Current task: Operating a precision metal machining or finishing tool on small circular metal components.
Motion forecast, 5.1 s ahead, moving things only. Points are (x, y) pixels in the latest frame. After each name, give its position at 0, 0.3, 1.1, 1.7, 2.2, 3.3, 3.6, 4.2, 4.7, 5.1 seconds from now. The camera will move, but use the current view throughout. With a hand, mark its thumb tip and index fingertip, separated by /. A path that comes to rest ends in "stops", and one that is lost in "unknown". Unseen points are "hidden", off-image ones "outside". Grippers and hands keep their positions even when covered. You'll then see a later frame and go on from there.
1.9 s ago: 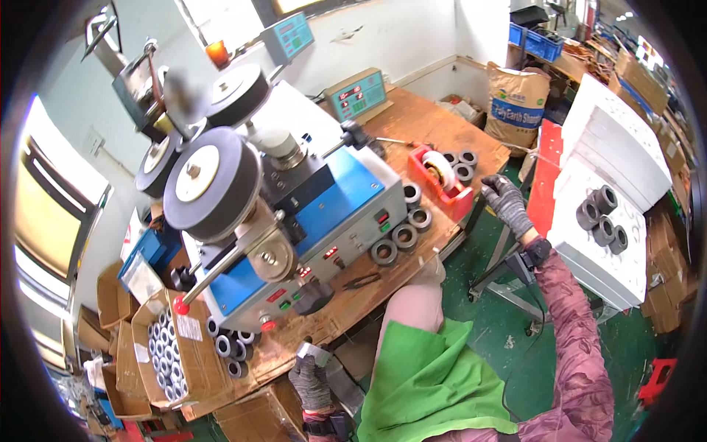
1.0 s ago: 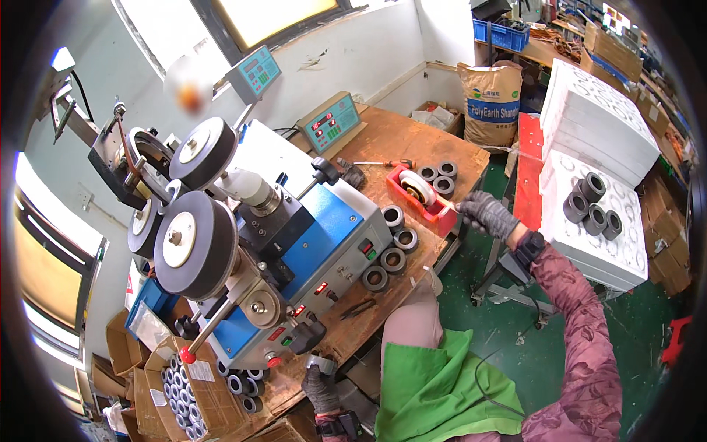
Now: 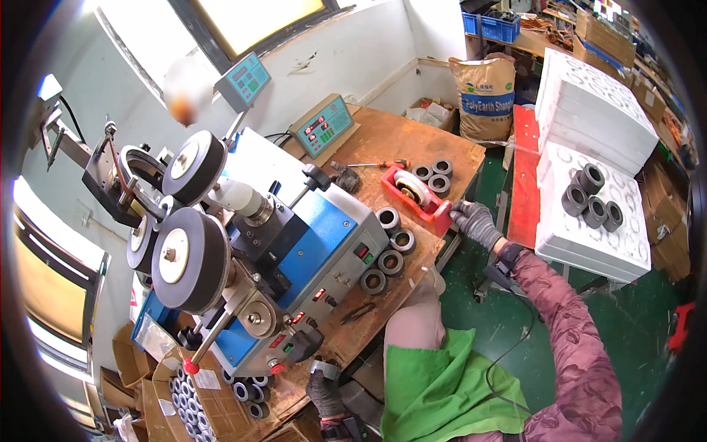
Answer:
tape-wrapped silver ring core: (325, 370) (325, 363) (325, 363) (325, 366) (352, 382) (369, 385) (372, 377) (371, 386) (372, 383) (379, 385)
left hand: (322, 370)/(321, 367) (318, 364)/(321, 358) (330, 364)/(325, 359) (322, 368)/(326, 361) (359, 388)/(353, 375) (372, 405)/(361, 383) (371, 388)/(369, 371) (354, 403)/(366, 376) (358, 401)/(369, 373) (377, 397)/(375, 381)
right hand: (449, 216)/(451, 216) (449, 217)/(449, 216) (443, 201)/(458, 213) (457, 243)/(460, 244) (370, 393)/(375, 381) (369, 387)/(361, 367) (377, 375)/(365, 355) (381, 371)/(379, 364) (392, 401)/(361, 360) (392, 399)/(363, 375)

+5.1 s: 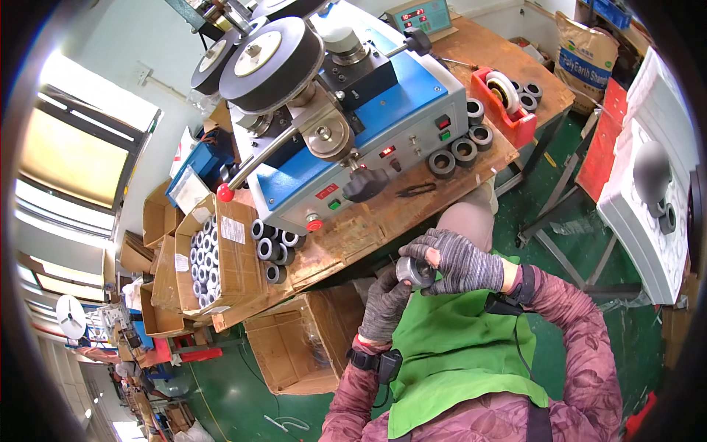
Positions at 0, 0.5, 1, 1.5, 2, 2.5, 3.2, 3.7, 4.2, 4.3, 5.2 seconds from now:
tape-wrapped silver ring core: (415, 270) (423, 283) (432, 262) (437, 257) (432, 258) (429, 253) (438, 285) (422, 283) (368, 277) stops
left hand: (408, 283)/(411, 267) (404, 295)/(422, 287) (377, 288)/(383, 277) (416, 272)/(418, 268) (416, 277)/(414, 273) (384, 280)/(393, 267) (420, 308)/(439, 284) (426, 296)/(423, 263) (369, 276)/(366, 274) (371, 279)/(369, 274) (375, 280)/(370, 270)
right hand: (423, 289)/(405, 251) (432, 296)/(412, 266) (444, 284)/(423, 243) (444, 288)/(426, 241) (438, 286)/(425, 240) (432, 281)/(423, 235) (446, 314)/(419, 277) (442, 300)/(414, 272) (531, 114)/(531, 106) (525, 114)/(527, 106) (529, 125)/(534, 123)

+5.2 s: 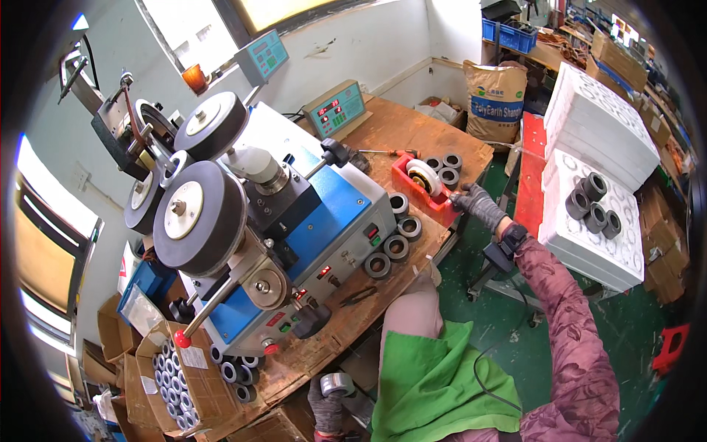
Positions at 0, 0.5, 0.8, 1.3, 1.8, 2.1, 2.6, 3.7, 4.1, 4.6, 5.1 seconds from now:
tape-wrapped silver ring core: (337, 383) (350, 371) (355, 378) (343, 391) (287, 412) (186, 414) (162, 391) (187, 326) (168, 328) (180, 329) hidden
left hand: (342, 387)/(333, 378) (356, 377)/(344, 364) (358, 381)/(346, 372) (352, 395)/(336, 385) (282, 423)/(285, 397) (184, 425)/(184, 409) (170, 389)/(168, 386) (193, 329)/(192, 325) (170, 328)/(167, 325) (187, 334)/(181, 333) (187, 341)/(184, 338)
right hand: (451, 198)/(455, 193) (462, 243)/(463, 230) (382, 366)/(372, 350) (356, 392)/(349, 367) (352, 367)/(356, 367) (357, 360)/(364, 363) (367, 370)/(363, 368) (359, 358)/(362, 359) (362, 358)/(365, 358) (355, 363)/(358, 363) (355, 367)/(358, 367)

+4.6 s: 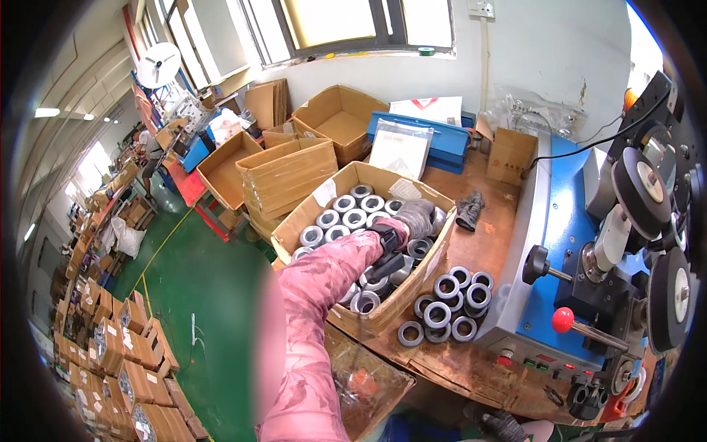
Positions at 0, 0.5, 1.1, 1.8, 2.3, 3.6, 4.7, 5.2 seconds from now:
left hand: (438, 231)/(431, 220) (431, 234)/(429, 227) (431, 239)/(432, 231) (417, 264)/(430, 252) (371, 266)/(367, 256) (374, 286)/(377, 276) (410, 279)/(407, 257) (404, 273)/(403, 260)

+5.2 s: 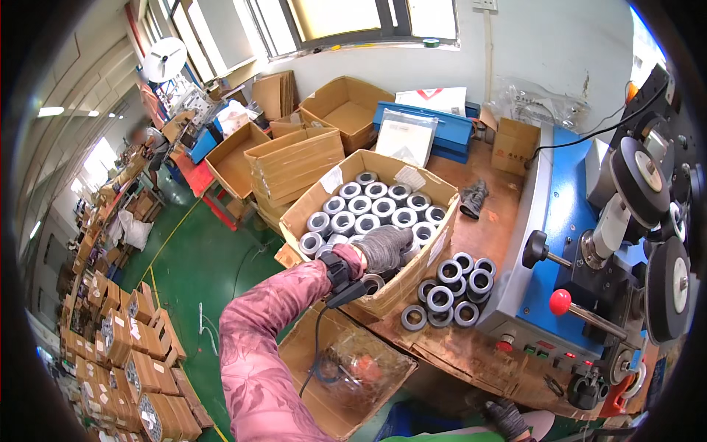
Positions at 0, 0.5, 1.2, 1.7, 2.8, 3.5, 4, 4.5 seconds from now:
roller swing arm with red-knobbed lever: (669, 288) (669, 288) (669, 288) (669, 288) (669, 288) (669, 288) (669, 288) (642, 268)
left hand: (406, 256)/(406, 243) (378, 255)/(391, 244) (487, 340)/(513, 318) (510, 344)/(536, 299) (516, 343)/(535, 309) (515, 349)/(538, 312) (532, 352)/(552, 315) (550, 294)/(522, 287)
right hand: (490, 403)/(486, 410) (466, 403)/(466, 399) (479, 407)/(477, 398) (516, 398)/(519, 390) (471, 397)/(466, 395) (478, 393)/(470, 393) (557, 410)/(555, 404) (674, 236)/(668, 214)

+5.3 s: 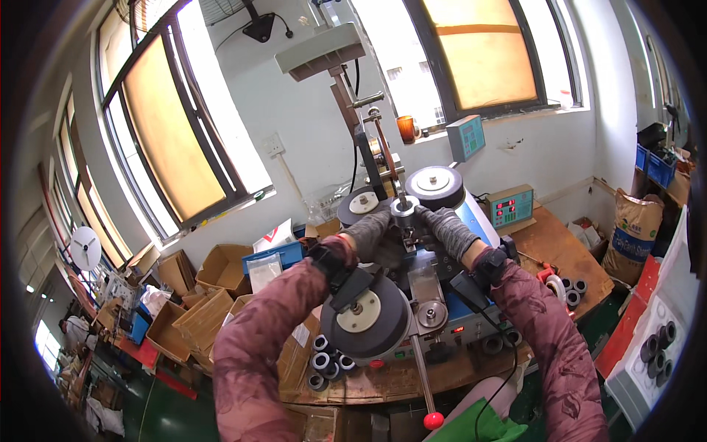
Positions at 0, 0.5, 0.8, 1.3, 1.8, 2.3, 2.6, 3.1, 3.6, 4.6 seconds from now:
tape-wrapped silver ring core: (404, 209) (408, 212) (409, 212) (457, 328) (377, 400) hidden hidden hidden (356, 373) hidden
dark gray ring core: hidden hidden hidden hidden hidden hidden hidden (624, 282) (430, 266) (393, 210)
left hand: (403, 204)/(407, 224) (408, 203)/(413, 222) (409, 211)/(413, 223) (451, 336)/(439, 314) (370, 402)/(369, 394) (364, 374)/(365, 366) (341, 371)/(343, 367) (442, 299)/(451, 303) (286, 259)/(312, 265) (392, 217)/(418, 210)
right hand: (420, 205)/(417, 225) (406, 177)/(406, 180) (407, 181)/(409, 182) (427, 217)/(416, 227) (553, 384)/(545, 388) (572, 384)/(572, 378) (656, 337)/(675, 322) (615, 300)/(631, 280) (448, 288)/(437, 246) (410, 232)/(409, 196)

